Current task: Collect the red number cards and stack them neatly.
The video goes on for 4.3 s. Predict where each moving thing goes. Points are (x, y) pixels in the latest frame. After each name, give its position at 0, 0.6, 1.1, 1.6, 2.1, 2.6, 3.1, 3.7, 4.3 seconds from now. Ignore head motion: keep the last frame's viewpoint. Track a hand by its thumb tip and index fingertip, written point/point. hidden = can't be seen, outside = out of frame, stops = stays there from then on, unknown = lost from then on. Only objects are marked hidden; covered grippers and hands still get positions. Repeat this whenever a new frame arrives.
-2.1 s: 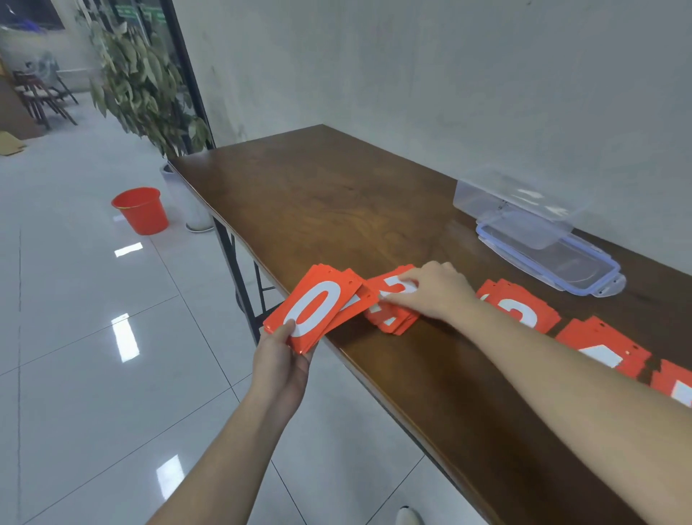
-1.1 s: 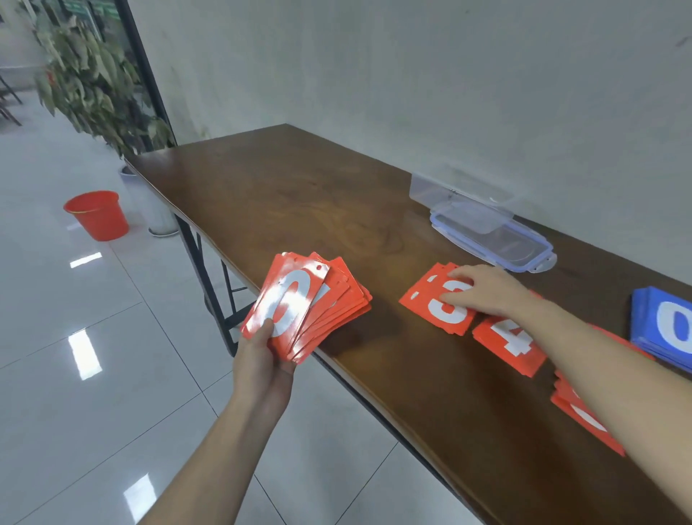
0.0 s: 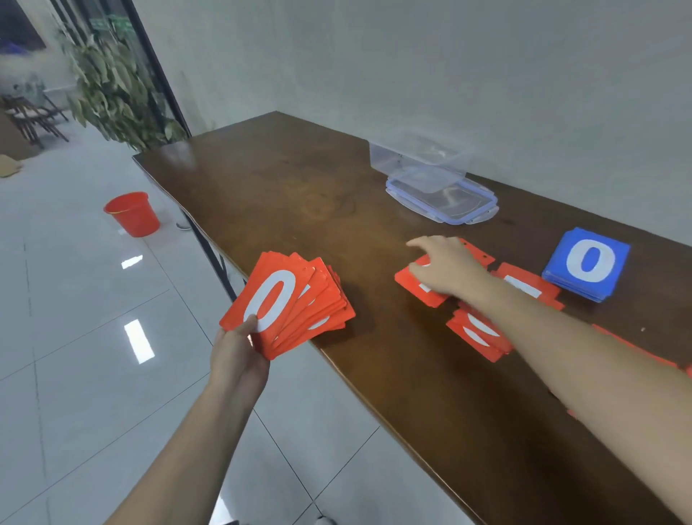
stack of red number cards with 0 on top: (277, 303) (295, 325) (302, 345) (326, 326) (324, 362) (333, 392) (383, 417) (426, 468) (470, 499)
red number 4 cards: (441, 273) (378, 308) (374, 331) (405, 305) hidden hidden hidden hidden hidden
red number 5 cards: (501, 313) (501, 313) (501, 313) (473, 323) (404, 383) hidden hidden hidden hidden
red number 6 cards: (627, 359) (627, 359) (627, 359) (627, 359) (627, 359) (627, 359) (536, 391) (507, 487) hidden
left hand: (259, 317)/(254, 305) (281, 342)/(278, 330) (288, 361)/(280, 352) (310, 339)/(317, 332) (304, 383)/(302, 364) (304, 411)/(316, 394) (353, 441)/(366, 424) (393, 498)/(394, 466) outside/(432, 490)
right hand: (414, 264)/(409, 243) (393, 312)/(383, 302) (419, 317)/(396, 294) (474, 318)/(474, 291) (438, 372)/(424, 351) (534, 412)/(516, 362) (564, 417)/(556, 392) (594, 520)/(572, 419) outside

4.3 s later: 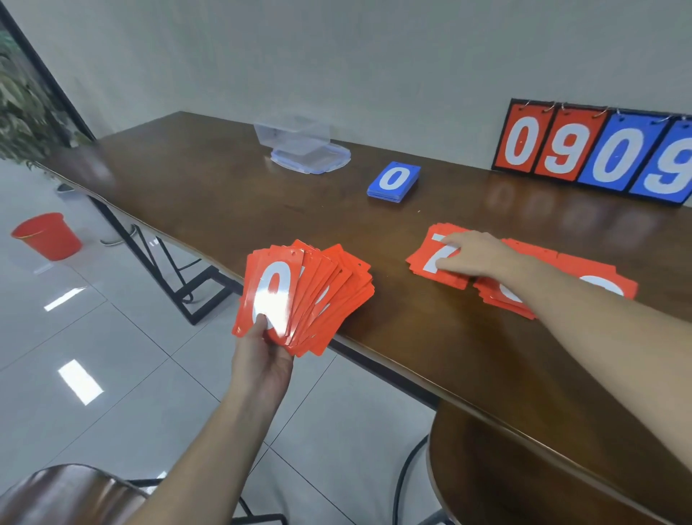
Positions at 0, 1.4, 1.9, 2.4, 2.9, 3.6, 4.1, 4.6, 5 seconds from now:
stack of red number cards with 0 on top: (290, 298) (352, 304) (341, 327) (366, 323) (371, 329) (357, 334) (426, 282) (443, 300) (438, 297)
red number 8 cards: (517, 281) (495, 283) (406, 335) hidden hidden hidden hidden hidden hidden
red number 9 cards: (598, 284) (598, 284) (598, 284) (586, 299) (486, 326) (423, 350) hidden hidden hidden
left hand: (267, 312)/(272, 302) (328, 316)/(328, 310) (317, 344)/(313, 330) (340, 338)/(335, 325) (347, 343)/(348, 332) (331, 350)/(319, 329) (396, 285)/(385, 266) (430, 307)/(415, 260) (418, 305)/(385, 257)
right hand: (437, 262)/(441, 243) (494, 284)/(499, 266) (441, 320)/(425, 309) (551, 288)/(547, 260) (496, 318)/(495, 296) (456, 341)/(442, 291) (485, 239)/(461, 245) (479, 248)/(482, 257) (475, 244)/(486, 242)

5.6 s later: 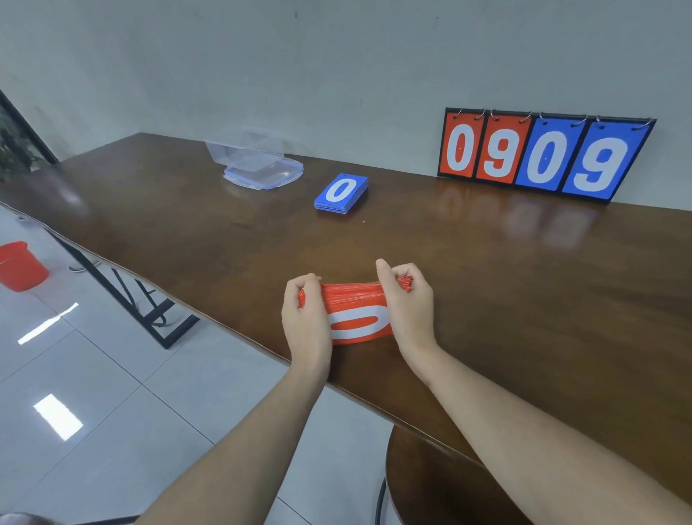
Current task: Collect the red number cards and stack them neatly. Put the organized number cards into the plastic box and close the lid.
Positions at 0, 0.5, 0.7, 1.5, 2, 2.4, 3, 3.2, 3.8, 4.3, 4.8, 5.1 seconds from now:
stack of red number cards with 0 on top: (355, 314) (351, 312) (349, 313) (328, 297) (289, 265) (340, 218) (394, 205) (394, 208) (381, 199) stops
clear plastic box: (245, 150) (245, 150) (245, 150) (245, 150) (245, 150) (245, 150) (245, 150) (245, 150) (245, 150) (254, 153) (253, 177) (260, 181)
clear lid with blue rim: (263, 172) (263, 172) (263, 172) (263, 172) (263, 172) (263, 172) (263, 172) (263, 172) (263, 172) (258, 173) (244, 192) (243, 200)
left hand: (307, 273)/(317, 274) (311, 272)/(317, 269) (314, 273)/(320, 275) (305, 263)/(316, 269) (296, 246)/(304, 237) (335, 201)/(335, 199) (350, 183)/(354, 174) (336, 178)/(342, 173) (223, 149)/(226, 141) (213, 133)/(221, 142) (204, 157)/(207, 173) (200, 145)/(212, 168)
right hand: (384, 260)/(387, 279) (380, 267)/(381, 262) (381, 267)/(380, 267) (373, 248)/(372, 278) (298, 188)/(311, 188) (347, 199)/(369, 197) (400, 190)/(418, 190) (399, 196)/(423, 180) (244, 141)/(264, 149) (255, 147)/(277, 159) (261, 175)/(266, 193) (271, 164)/(275, 187)

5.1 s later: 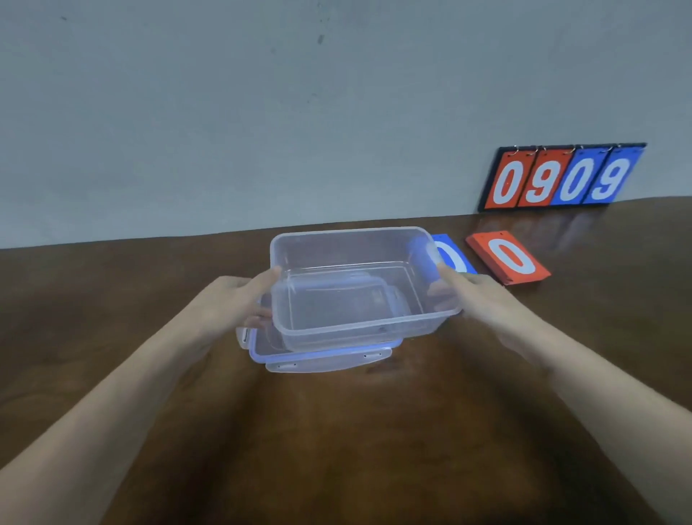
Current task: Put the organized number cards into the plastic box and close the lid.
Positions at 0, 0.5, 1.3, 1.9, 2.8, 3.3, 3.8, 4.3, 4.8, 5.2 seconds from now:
stack of blue number cards: (449, 260) (449, 260) (449, 260) (443, 263) (463, 240) (527, 289) (524, 360) (535, 353) (523, 363) (523, 359)
clear plastic box: (362, 286) (541, 337) (572, 355) stops
left hand: (283, 266)/(286, 296) (474, 308)/(466, 287) (437, 263)/(427, 260) (433, 270)/(423, 251) (447, 231)/(416, 229) (505, 239)/(496, 217) (478, 283)/(497, 280) (480, 284)/(492, 285) (487, 270)/(481, 274) (498, 287)/(501, 290)
right hand: (439, 261)/(428, 290) (617, 301)/(608, 308) (520, 223)/(508, 217) (442, 245)/(441, 249) (463, 227)/(457, 228) (546, 260)/(528, 256) (528, 330)/(527, 324) (547, 331)/(535, 316) (533, 339)/(525, 326) (534, 340)/(527, 327)

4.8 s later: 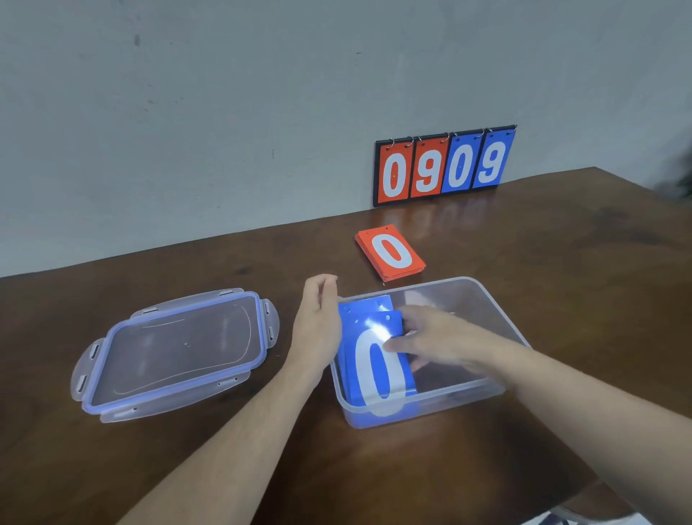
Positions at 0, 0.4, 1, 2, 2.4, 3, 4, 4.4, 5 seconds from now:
stack of red number cards with 0 on top: (390, 253) (390, 253) (390, 253) (394, 252) (388, 254) (379, 254) (432, 301) (451, 343) (455, 354)
left hand: (332, 275)/(335, 278) (350, 289)/(355, 292) (351, 286)/(355, 293) (381, 235)/(366, 241) (370, 241)/(369, 246) (374, 258)/(359, 246) (417, 280)/(412, 263) (433, 323)/(432, 302) (443, 331)/(437, 328)
right hand: (378, 340)/(375, 327) (380, 341)/(378, 328) (356, 357)/(382, 338) (396, 239)/(406, 239) (383, 245)/(393, 246) (373, 249)/(382, 241) (450, 295)/(440, 237) (467, 321)/(452, 270) (460, 331)/(454, 291)

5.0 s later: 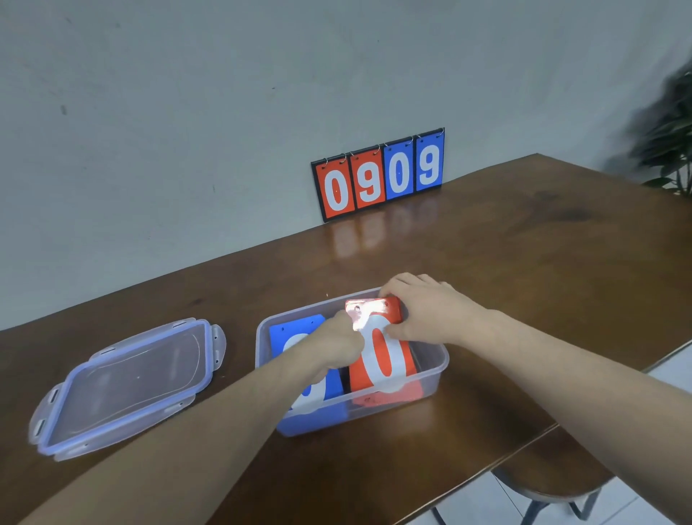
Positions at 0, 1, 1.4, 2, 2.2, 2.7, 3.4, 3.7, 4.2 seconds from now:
clear lid with blue rim: (128, 386) (128, 386) (128, 386) (120, 359) (124, 324) (227, 258) (342, 331) (349, 345) (352, 344)
left hand: (366, 332)/(367, 330) (264, 297)/(266, 304) (123, 369)/(124, 367) (36, 385)/(38, 373) (30, 357)/(41, 333) (149, 291)/(147, 284) (258, 326)/(274, 321) (271, 325)/(283, 342) (261, 330)/(250, 324)
right hand: (380, 330)/(376, 293) (329, 274)/(322, 252) (200, 363)/(173, 347) (206, 323)/(193, 318) (229, 293)/(203, 283) (332, 243)/(329, 248) (413, 286)/(435, 311) (408, 300)/(423, 324) (408, 302)/(425, 322)

